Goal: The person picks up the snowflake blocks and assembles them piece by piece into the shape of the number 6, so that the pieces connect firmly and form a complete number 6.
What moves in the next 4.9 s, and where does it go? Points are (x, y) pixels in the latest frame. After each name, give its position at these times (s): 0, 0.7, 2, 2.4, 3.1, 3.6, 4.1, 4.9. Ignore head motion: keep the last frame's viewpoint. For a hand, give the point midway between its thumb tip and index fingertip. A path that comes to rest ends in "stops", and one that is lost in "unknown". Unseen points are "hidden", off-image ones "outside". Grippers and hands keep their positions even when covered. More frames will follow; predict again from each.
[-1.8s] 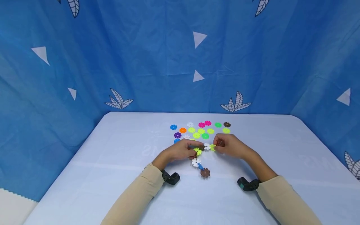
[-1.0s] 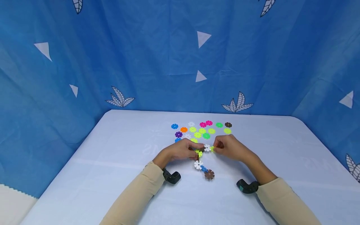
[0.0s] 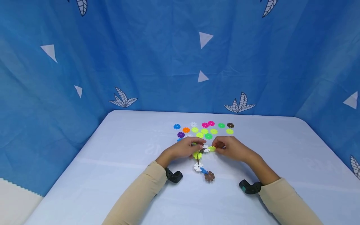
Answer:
neon yellow snowflake block: (229, 131) (229, 132) (217, 148) (217, 149) (216, 151) (216, 151) (212, 149) (212, 149)
right hand: (215, 152) (231, 132) (219, 147) (218, 148) (217, 150) (217, 150) (212, 138) (216, 140)

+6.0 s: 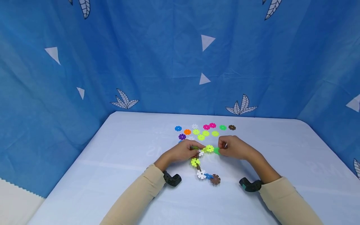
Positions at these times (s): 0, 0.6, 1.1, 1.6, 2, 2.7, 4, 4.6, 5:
neon yellow snowflake block: hidden hidden (197, 143) (197, 143) (197, 143) (197, 143) (197, 144) (213, 139) (219, 147)
right hand: (220, 152) (218, 153) (219, 154) (218, 154) (218, 155) (217, 155) (196, 148) (214, 139) (220, 147)

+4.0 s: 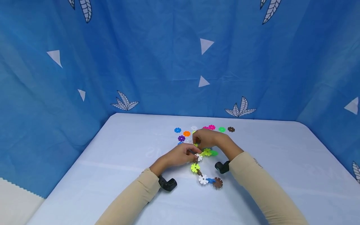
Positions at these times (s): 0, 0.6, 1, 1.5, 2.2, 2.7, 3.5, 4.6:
neon yellow snowflake block: (196, 145) (212, 141) (218, 148) (217, 150) stops
right hand: (196, 150) (213, 140) (219, 148) (217, 149) (216, 151) (215, 151) (216, 149) (220, 145)

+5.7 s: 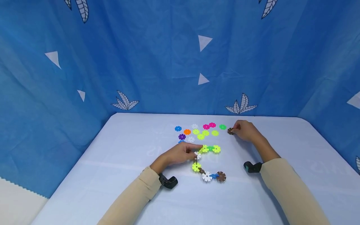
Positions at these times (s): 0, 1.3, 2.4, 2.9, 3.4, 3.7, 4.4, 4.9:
neon yellow snowflake block: (205, 149) (202, 148) (201, 152) stops
green snowflake block: (210, 148) (207, 146) (205, 148) (204, 148) stops
neon yellow snowflake block: (217, 149) (213, 146) (210, 147) (210, 147) (207, 146) stops
brown snowflake block: (231, 131) (219, 148) (215, 148) (215, 148) (213, 147) stops
neon yellow snowflake block: (215, 133) (215, 133) (215, 133) (215, 133) (215, 133) (215, 133) (218, 136) (222, 145)
left hand: (200, 153) (199, 151) (204, 149) (204, 149) (203, 147) stops
right hand: (235, 132) (222, 151) (219, 152) (217, 152) (218, 147) (220, 136) (220, 137) (223, 144)

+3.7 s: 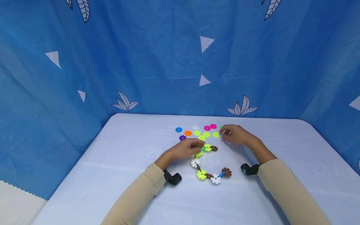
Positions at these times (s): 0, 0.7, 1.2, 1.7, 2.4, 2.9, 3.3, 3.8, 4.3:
neon yellow snowflake block: (216, 134) (219, 138) (223, 147) (219, 150) stops
right hand: (221, 137) (221, 138) (225, 146) (222, 150) (221, 151) (220, 151) (220, 151) (227, 136) (225, 129)

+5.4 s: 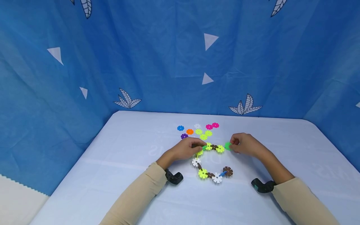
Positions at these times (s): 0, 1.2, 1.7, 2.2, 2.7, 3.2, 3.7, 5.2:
neon yellow snowflake block: (200, 153) (198, 157) stops
green snowflake block: (204, 148) (201, 151) (200, 151) stops
neon yellow snowflake block: (209, 146) (205, 148) stops
neon yellow snowflake block: (220, 149) (216, 147) (214, 148) stops
green snowflake block: (227, 146) (222, 150) (219, 150) stops
right hand: (231, 149) (226, 154) (223, 155) (222, 154) (223, 156) (223, 156) (224, 156) (217, 128)

